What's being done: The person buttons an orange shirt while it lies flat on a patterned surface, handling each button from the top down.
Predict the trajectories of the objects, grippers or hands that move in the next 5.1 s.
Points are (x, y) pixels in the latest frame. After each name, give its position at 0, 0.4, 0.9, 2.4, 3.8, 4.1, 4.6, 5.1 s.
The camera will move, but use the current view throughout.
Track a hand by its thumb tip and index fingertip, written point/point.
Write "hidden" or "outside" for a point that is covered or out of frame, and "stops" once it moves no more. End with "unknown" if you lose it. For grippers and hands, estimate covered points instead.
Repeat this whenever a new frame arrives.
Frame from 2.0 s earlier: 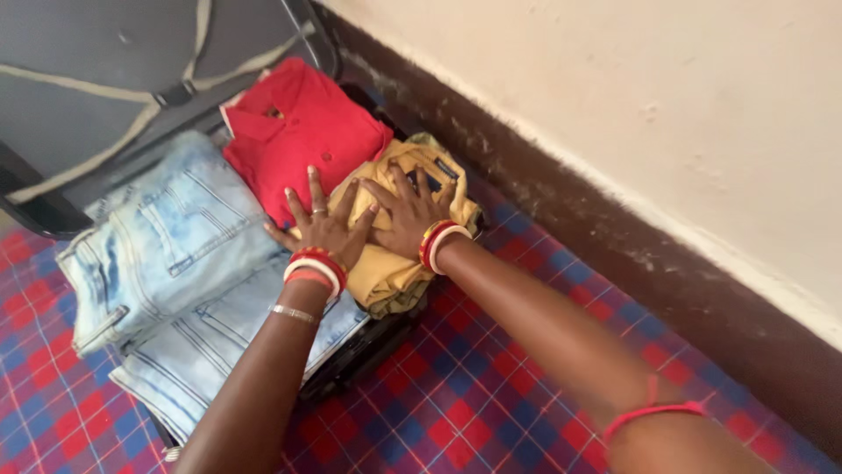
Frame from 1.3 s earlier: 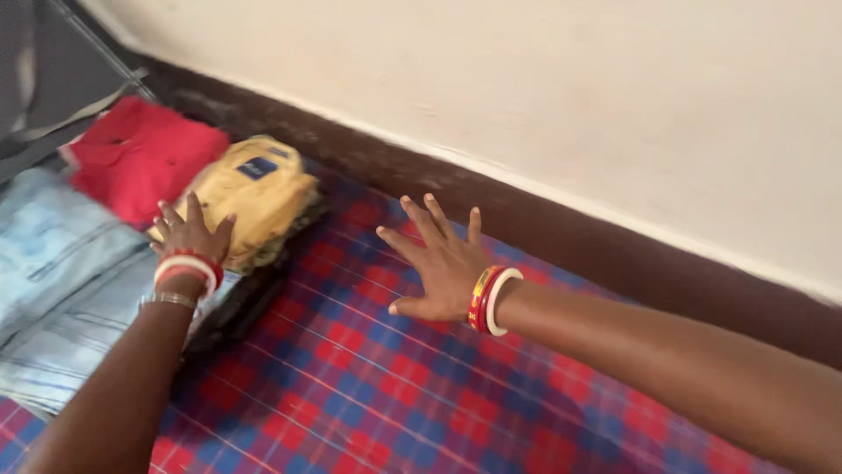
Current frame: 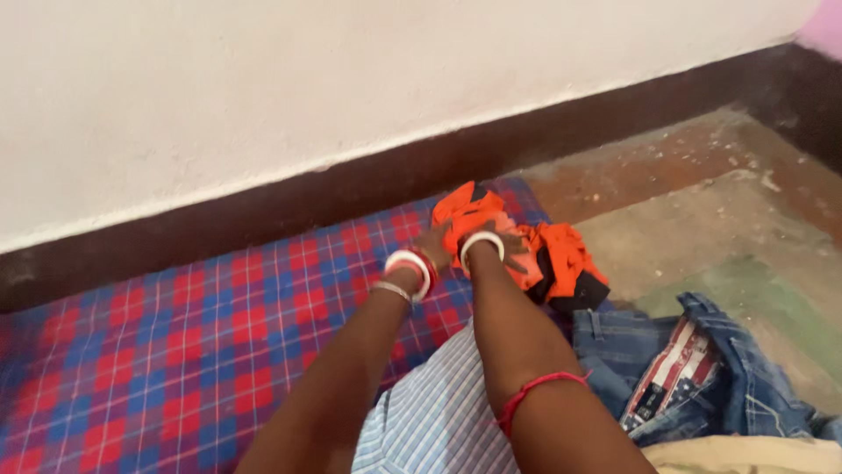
orange shirt with black sleeves: (526, 250) (498, 230) (210, 266) (104, 393) (239, 345) (248, 349) stops
left hand: (445, 282)/(434, 240) (402, 276)/(375, 240) (243, 279)/(228, 246) outside (281, 429)/(293, 398) (290, 430)/(300, 420) (259, 348)/(264, 345) (220, 328)/(194, 305)
right hand: (440, 238)/(454, 224) (359, 185)/(375, 192) (270, 246)/(270, 258) (221, 221)/(214, 217) (354, 394)/(338, 351) (344, 402)/(340, 385) (285, 325)/(285, 328) (279, 312)/(276, 296)

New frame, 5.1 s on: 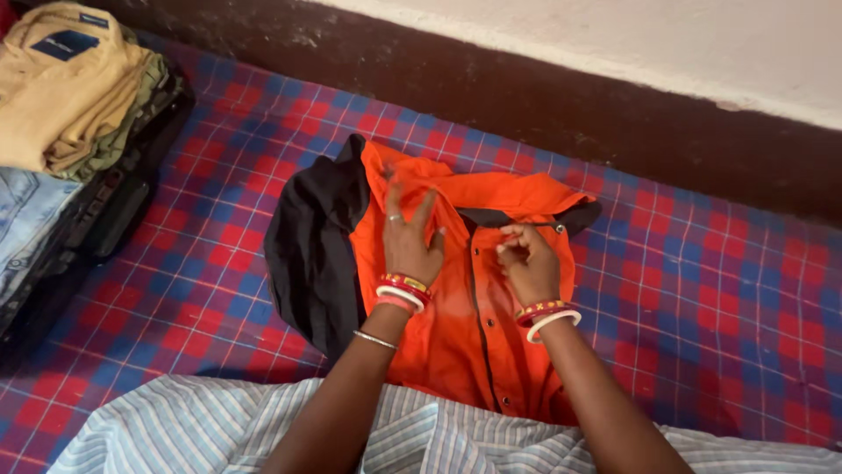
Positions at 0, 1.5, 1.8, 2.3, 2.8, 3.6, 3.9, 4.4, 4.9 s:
orange shirt with black sleeves: (447, 276) (446, 275) (437, 274) (446, 293) (439, 271) (457, 290) (462, 288) (460, 283) (459, 291)
left hand: (437, 230)/(428, 188) (475, 268)/(479, 263) (479, 269)/(475, 264) (497, 268)/(465, 292) (478, 279)/(480, 288) (486, 305)/(485, 305) (483, 302)/(477, 300) (480, 298)/(477, 295) (479, 296)/(482, 295)
right hand: (503, 247)/(505, 224) (493, 264)/(483, 261) (486, 251)/(480, 263) (539, 220)/(533, 231) (491, 283)/(494, 284) (507, 311)/(503, 310) (494, 306)/(498, 310) (494, 302)/(489, 299) (495, 304)/(492, 294)

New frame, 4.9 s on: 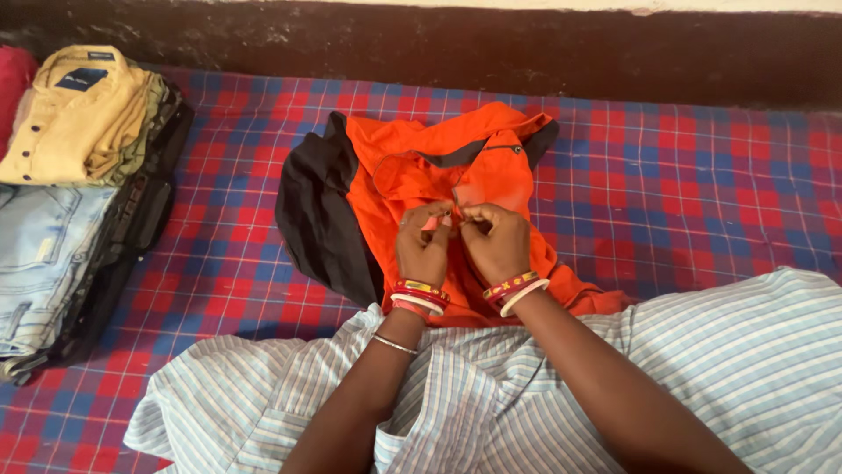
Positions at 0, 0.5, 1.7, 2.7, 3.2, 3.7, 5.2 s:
orange shirt with black sleeves: (432, 213) (436, 217) (405, 188) (417, 217) (408, 213) (412, 211) (400, 208)
left hand: (450, 214)/(453, 213) (458, 256)/(413, 225) (384, 222)/(393, 215) (420, 215)/(412, 217) (417, 194)/(413, 192) (412, 186)/(409, 186) (407, 176)/(410, 178)
right hand: (465, 219)/(462, 211) (515, 193)/(511, 195) (512, 198)/(494, 177) (435, 208)/(428, 206) (430, 192)/(432, 195) (418, 198)/(414, 190) (417, 181)/(418, 181)

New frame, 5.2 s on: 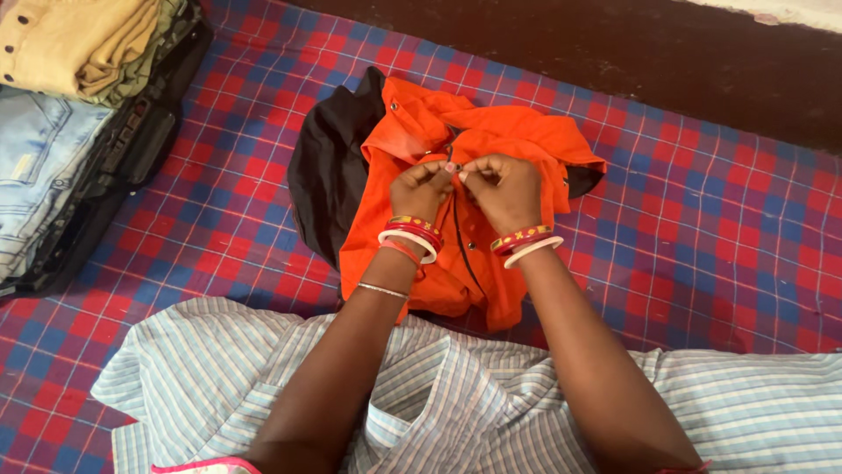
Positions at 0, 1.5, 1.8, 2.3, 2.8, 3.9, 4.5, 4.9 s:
orange shirt with black sleeves: (437, 198) (435, 190) (436, 188) (434, 188) (434, 188) (440, 195) (448, 211) (461, 243)
left hand: (450, 163)/(452, 165) (485, 189)/(472, 195) (453, 156)/(453, 160) (458, 164)/(453, 164) (452, 167)/(454, 162) (496, 297)/(498, 298) (476, 265)/(469, 248) (487, 261)/(490, 246)
right hand: (463, 173)/(464, 172) (503, 144)/(515, 127) (465, 167)/(469, 167) (467, 168)/(471, 172) (461, 170)/(459, 173) (534, 273)/(546, 273) (506, 256)/(509, 248) (533, 208)/(537, 203)

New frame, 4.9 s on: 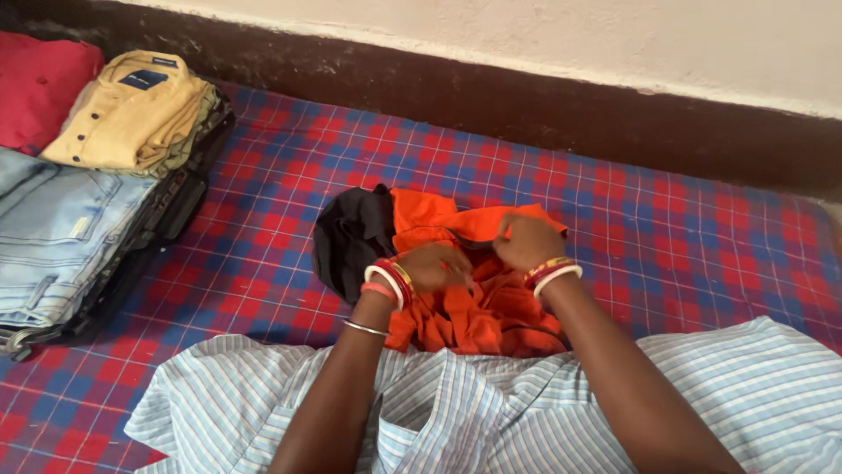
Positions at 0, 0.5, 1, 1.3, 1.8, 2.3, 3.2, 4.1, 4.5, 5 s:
orange shirt with black sleeves: (447, 274) (449, 268) (449, 254) (439, 252) (449, 251) stops
left hand: (470, 284)/(471, 274) (410, 217)/(389, 221) (413, 152)/(401, 142) (469, 254)/(449, 225) (467, 292)/(431, 228) (475, 288)/(434, 221) (477, 294)/(437, 226) (504, 278)/(503, 282) (509, 277)/(507, 272) (514, 293)/(503, 292)
right hand: (504, 242)/(507, 239) (528, 191)/(526, 203) (507, 193)/(520, 164) (479, 265)/(491, 232) (518, 296)/(518, 258) (473, 208)/(479, 194) (485, 269)/(504, 251) (530, 289)/(532, 271) (521, 290)/(526, 279) (534, 260)/(533, 262)

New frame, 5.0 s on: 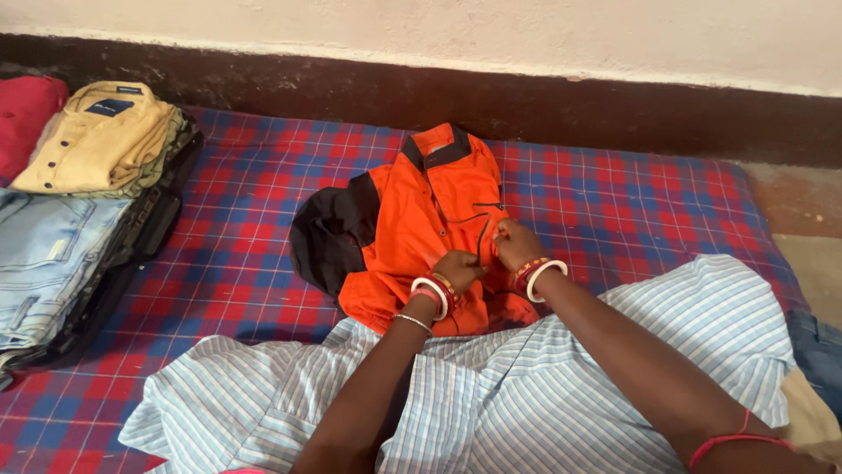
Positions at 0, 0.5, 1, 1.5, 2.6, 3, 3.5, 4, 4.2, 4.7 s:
left hand: (484, 270)/(474, 272) (457, 263)/(445, 266) (432, 237)/(435, 232) (438, 232)/(438, 232) (442, 221)/(443, 225) (440, 222)/(440, 226) (449, 214)/(444, 234) (441, 223)/(439, 236) (429, 213)/(431, 213) (393, 210)/(385, 207)
right hand: (497, 235)/(496, 238) (480, 265)/(493, 265) (453, 231)/(456, 232) (458, 225)/(459, 229) (456, 219)/(453, 222) (452, 223)/(449, 225) (450, 219)/(457, 225) (453, 220)/(452, 226) (469, 214)/(479, 211) (486, 202)/(499, 196)

